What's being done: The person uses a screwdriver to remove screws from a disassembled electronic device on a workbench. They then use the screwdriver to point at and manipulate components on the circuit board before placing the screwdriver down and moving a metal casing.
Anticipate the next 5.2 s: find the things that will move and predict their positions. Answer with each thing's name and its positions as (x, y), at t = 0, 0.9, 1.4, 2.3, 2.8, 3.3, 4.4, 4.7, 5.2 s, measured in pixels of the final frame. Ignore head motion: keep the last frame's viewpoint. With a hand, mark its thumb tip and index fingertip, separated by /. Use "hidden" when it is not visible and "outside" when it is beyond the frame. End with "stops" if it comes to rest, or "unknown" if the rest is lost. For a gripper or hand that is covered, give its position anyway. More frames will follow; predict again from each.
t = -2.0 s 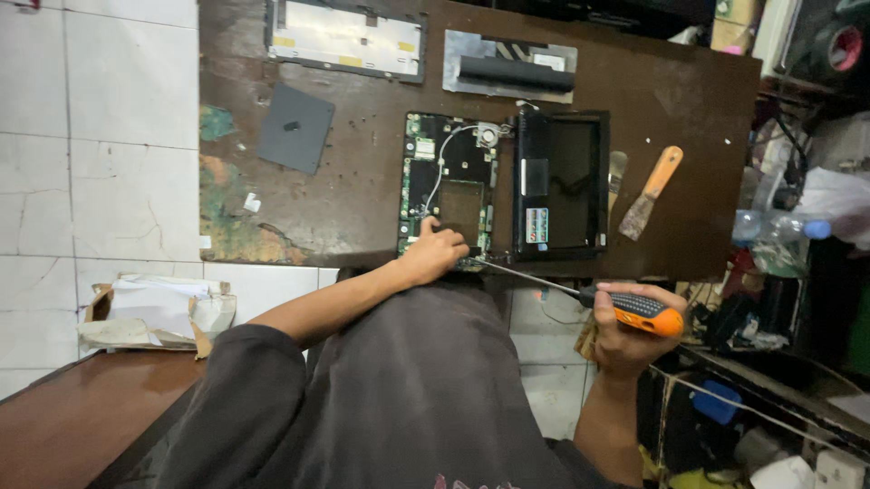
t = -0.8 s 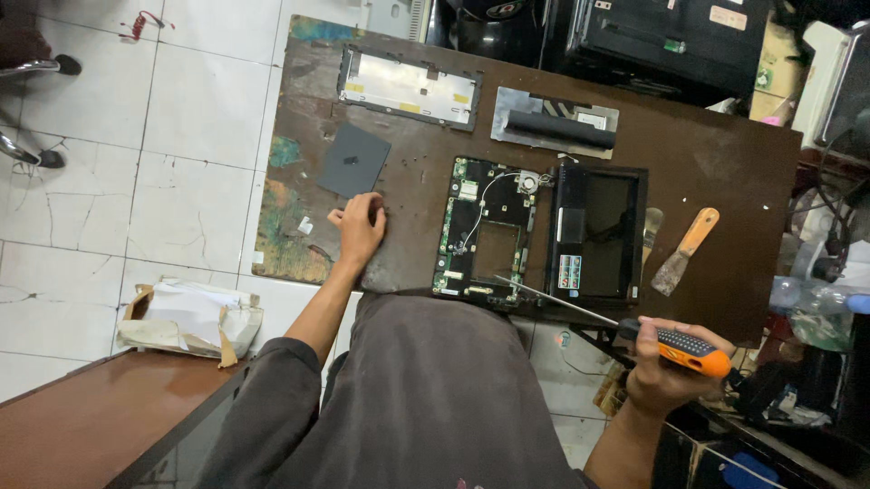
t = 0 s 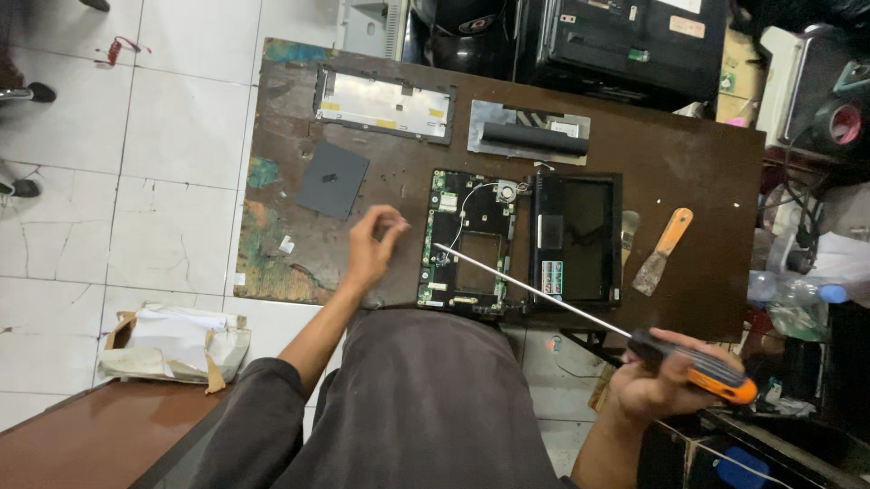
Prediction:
long screwdriver with orange and black handle: (655, 353) (689, 358) (712, 367) (698, 379) (687, 370) (691, 384) (683, 387) (684, 384) (667, 384)
left hand: (405, 225)/(399, 219) (434, 232)/(437, 229) (440, 233)/(446, 233) (437, 278)/(441, 274) (444, 284)/(448, 262) (445, 288)/(448, 279) (444, 278)/(445, 275) (445, 278)/(446, 276) (449, 283)/(452, 281)
right hand: (682, 353)/(707, 352) (743, 380)/(747, 362) (763, 386)/(772, 375) (732, 391)/(761, 375) (723, 384)/(736, 369) (730, 399)/(767, 382) (720, 408)/(743, 390) (724, 406)/(747, 385) (685, 408)/(725, 383)

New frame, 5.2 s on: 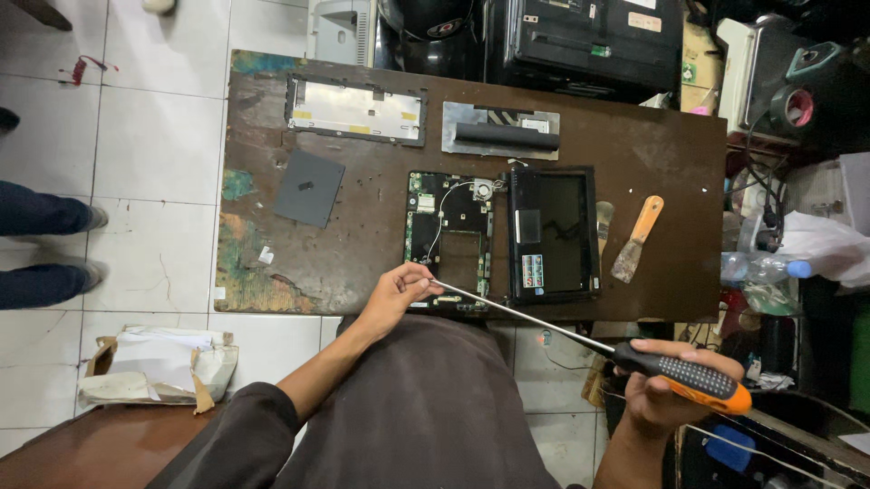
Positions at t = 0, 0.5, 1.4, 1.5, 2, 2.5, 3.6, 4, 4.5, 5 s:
long screwdriver with orange and black handle: (639, 361) (653, 351) (658, 354) (651, 351) (617, 355) (606, 346) (604, 346) (602, 345) (602, 346) (595, 351)
left hand: (429, 281)/(432, 279) (434, 277)/(436, 275) (430, 269)/(435, 263) (440, 281)/(444, 273) (456, 312)/(466, 292) (458, 312)/(471, 295) (458, 313)/(471, 301) stops
right hand: (656, 383)/(693, 357) (682, 367)/(708, 344) (684, 370)/(716, 350) (672, 356)/(709, 349) (611, 345)/(652, 351) (600, 335)/(636, 341) (599, 335)/(632, 340) (597, 335)/(630, 341) (598, 335)/(633, 340) (585, 342)/(624, 347)

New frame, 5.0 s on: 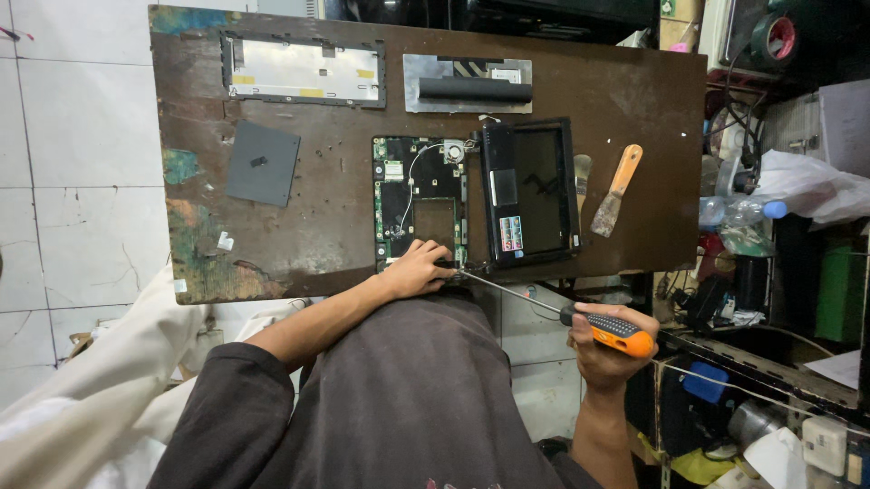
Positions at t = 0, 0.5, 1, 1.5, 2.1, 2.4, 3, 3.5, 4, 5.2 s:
long screwdriver with orange and black handle: (579, 319) (584, 317) (588, 318) (594, 321) (592, 323) (591, 324) (581, 325) (573, 329) (543, 297) (538, 312)
left hand: (442, 284)/(452, 275) (443, 283)/(451, 275) (443, 283)/(452, 274) (443, 283)/(451, 274) (443, 282)/(452, 275) (444, 283)/(452, 275) (445, 281)/(451, 275) (444, 281)/(452, 274) (518, 308)/(523, 270) (535, 327)/(541, 295)
right hand: (568, 311)/(608, 313) (578, 308)/(615, 309) (584, 306)/(620, 312) (595, 310)/(631, 316) (592, 310)/(628, 318) (590, 311)/(628, 318) (568, 311)/(608, 320) (558, 312)/(600, 325) (506, 284)/(555, 284) (511, 308)/(571, 331)

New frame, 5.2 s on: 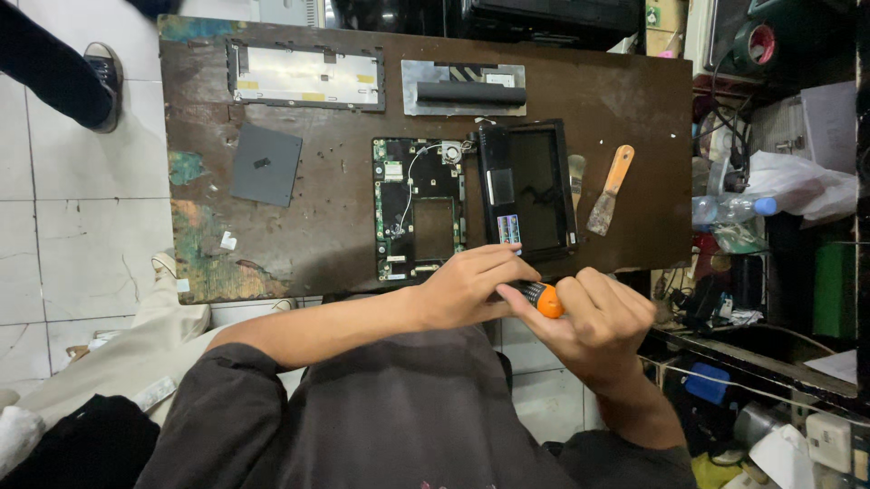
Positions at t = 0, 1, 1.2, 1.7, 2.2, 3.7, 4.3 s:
long screwdriver with orange and black handle: (534, 293) (549, 283) (542, 279) (538, 290) (539, 295) (533, 299) (538, 290)
left hand: (533, 309)/(537, 279) (540, 303)/(553, 266) (537, 299)/(558, 257) (540, 328)/(565, 271) (533, 306)/(559, 279) (528, 311)/(553, 279) (532, 296)/(548, 268)
right hand: (509, 288)/(566, 308) (535, 279)/(593, 299) (552, 308)/(577, 262) (542, 300)/(585, 311) (567, 318)/(565, 288) (558, 323)/(552, 293) (543, 324)/(558, 266)

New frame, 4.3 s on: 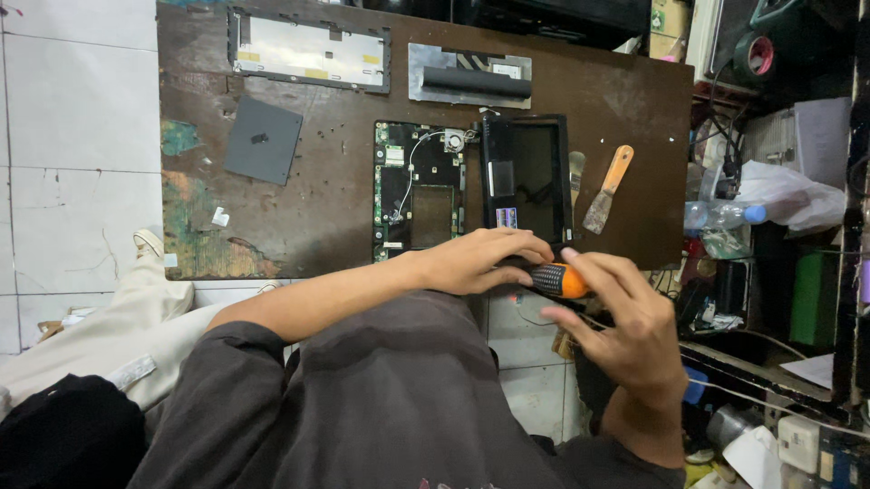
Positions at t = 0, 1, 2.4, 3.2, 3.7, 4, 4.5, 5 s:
long screwdriver with orange and black handle: (542, 277) (690, 299) (608, 152) (590, 145) (587, 156) stops
metal casing panel with black frame and yellow tape: (309, 50) (309, 50) (309, 50) (309, 50) (309, 50) (310, 51) (312, 49) (316, 29)
silver metal-backed keyboard plate: (470, 75) (470, 75) (470, 75) (470, 75) (470, 75) (468, 78) (470, 80) (489, 66)
long black laptop battery: (477, 83) (477, 83) (477, 83) (477, 83) (477, 83) (477, 83) (473, 95) (466, 117)
left hand: (533, 284)/(551, 256) (431, 269)/(456, 259) (386, 190)/(374, 158) (386, 197)/(378, 164) (370, 140)/(356, 114) (284, 74)/(236, 47) (285, 68)/(225, 46) (243, 31)/(234, 21)
right hand: (545, 312)/(563, 254) (754, 329)/(811, 306) (600, 134)/(621, 114) (576, 122)/(600, 114) (496, 70)/(507, 40) (507, 79)/(535, 64) (516, 76)/(529, 73) (545, 63)/(550, 63)

